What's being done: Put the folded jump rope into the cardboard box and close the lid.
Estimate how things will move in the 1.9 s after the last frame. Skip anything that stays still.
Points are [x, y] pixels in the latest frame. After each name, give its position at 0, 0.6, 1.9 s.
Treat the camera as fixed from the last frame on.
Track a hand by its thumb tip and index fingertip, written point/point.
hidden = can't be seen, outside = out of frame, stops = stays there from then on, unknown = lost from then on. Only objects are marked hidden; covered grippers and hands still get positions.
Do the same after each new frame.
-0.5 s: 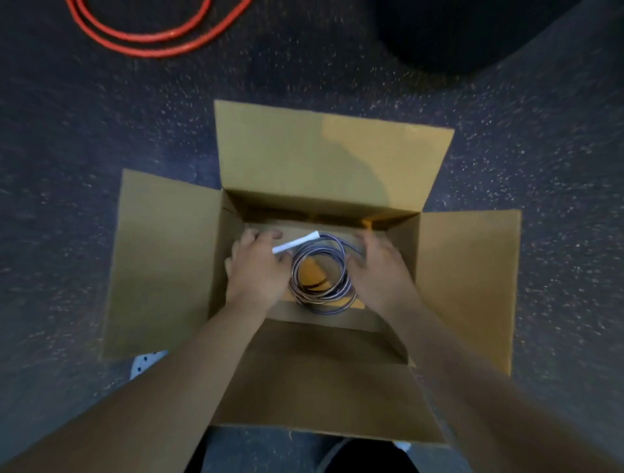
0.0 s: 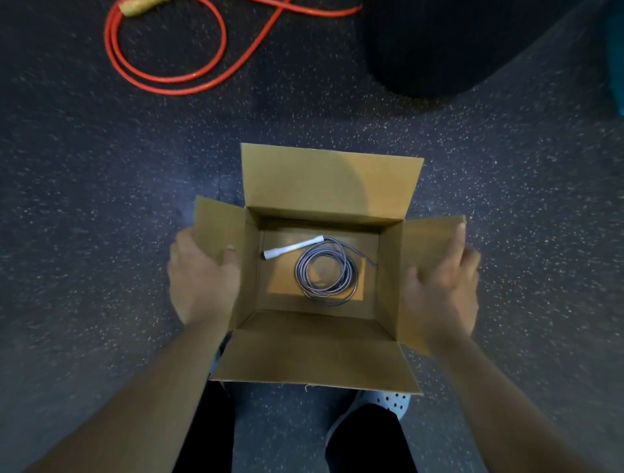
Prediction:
left hand: [232, 245]/[198, 230] [306, 278]/[295, 242] [305, 279]/[301, 242]
right hand: [414, 267]/[466, 225] [334, 278]/[350, 246] [329, 281]/[340, 251]

